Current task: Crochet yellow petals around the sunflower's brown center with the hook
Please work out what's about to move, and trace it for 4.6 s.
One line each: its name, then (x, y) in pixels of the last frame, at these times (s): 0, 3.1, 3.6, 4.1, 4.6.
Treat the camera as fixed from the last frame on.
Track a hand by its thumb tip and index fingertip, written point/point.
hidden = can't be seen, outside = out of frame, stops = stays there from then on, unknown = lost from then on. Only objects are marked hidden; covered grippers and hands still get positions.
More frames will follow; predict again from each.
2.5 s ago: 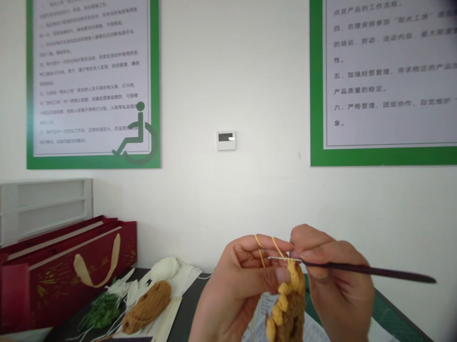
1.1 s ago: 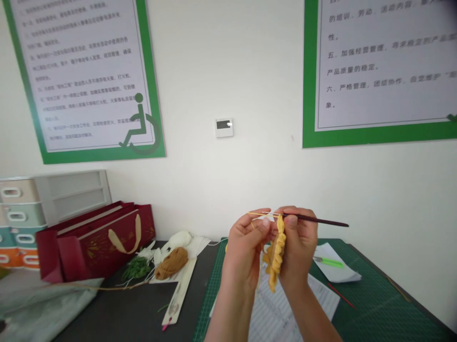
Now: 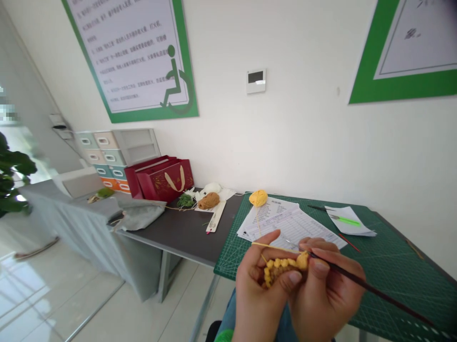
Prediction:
crocheted sunflower: (283, 269) (287, 295) (281, 292) (286, 298) (286, 298)
dark-handled crochet hook: (368, 287) (342, 276) (355, 275) (385, 315) (358, 280)
left hand: (310, 278)/(280, 236) (303, 300)/(294, 270) (301, 294)/(300, 278) (313, 296)/(289, 251) (308, 294)/(285, 250)
right hand: (317, 258)/(321, 258) (328, 278)/(324, 274) (337, 274)/(328, 277) (352, 297)/(351, 299) (345, 280)/(337, 284)

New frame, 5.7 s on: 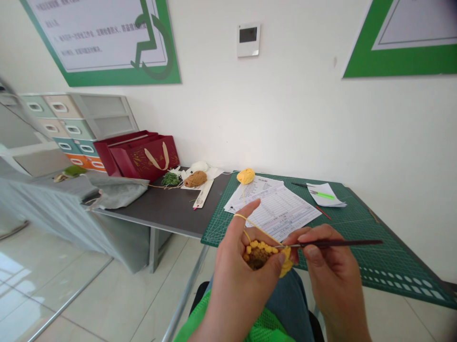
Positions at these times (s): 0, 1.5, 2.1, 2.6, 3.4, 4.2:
crocheted sunflower: (266, 256) (266, 258) (266, 259) (267, 259) (275, 265) (266, 251)
dark-handled crochet hook: (330, 243) (336, 240) (354, 246) (356, 307) (331, 289) (320, 239)
left hand: (289, 252)/(258, 204) (278, 261)/(278, 244) (280, 260)/(278, 230) (278, 263)/(283, 252) (307, 261)/(273, 220) (294, 251)/(278, 222)
right hand: (305, 245)/(303, 243) (322, 241)/(314, 243) (326, 248)/(319, 247) (312, 280)/(305, 278) (307, 267)/(311, 274) (308, 233)/(306, 248)

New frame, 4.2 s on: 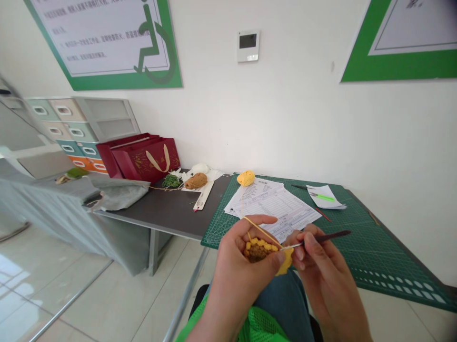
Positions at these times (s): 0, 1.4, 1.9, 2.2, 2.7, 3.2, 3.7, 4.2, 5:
crocheted sunflower: (265, 253) (266, 258) (276, 267) (288, 264) (282, 245) (261, 248) (265, 253) stops
dark-handled crochet hook: (318, 240) (324, 252) (320, 238) (324, 235) (337, 244) (315, 245) (315, 290) (336, 245) (380, 271)
left hand: (292, 253)/(277, 224) (294, 263)/(280, 221) (264, 223)/(281, 225) (290, 257)/(280, 222) (302, 308)/(280, 219) (284, 253)/(254, 205) (291, 259)/(253, 206) (291, 262)/(264, 211) (290, 259)/(263, 212)
right hand: (306, 234)/(305, 249) (303, 251)/(298, 253) (298, 239)/(301, 237) (304, 227)/(302, 229) (309, 223)/(311, 228) (298, 236)/(299, 241) (291, 256)/(297, 255) (327, 247)/(323, 247) (329, 263)/(329, 262)

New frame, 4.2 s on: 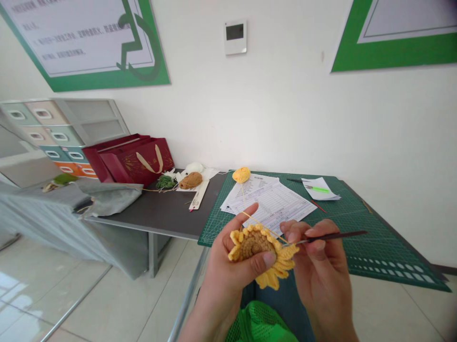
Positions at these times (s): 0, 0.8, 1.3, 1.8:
dark-handled crochet hook: (326, 237) (369, 262) (335, 307) (309, 295)
right hand: (318, 241)/(314, 240) (320, 256)/(318, 256) (300, 260)/(293, 266) (290, 256)/(292, 265)

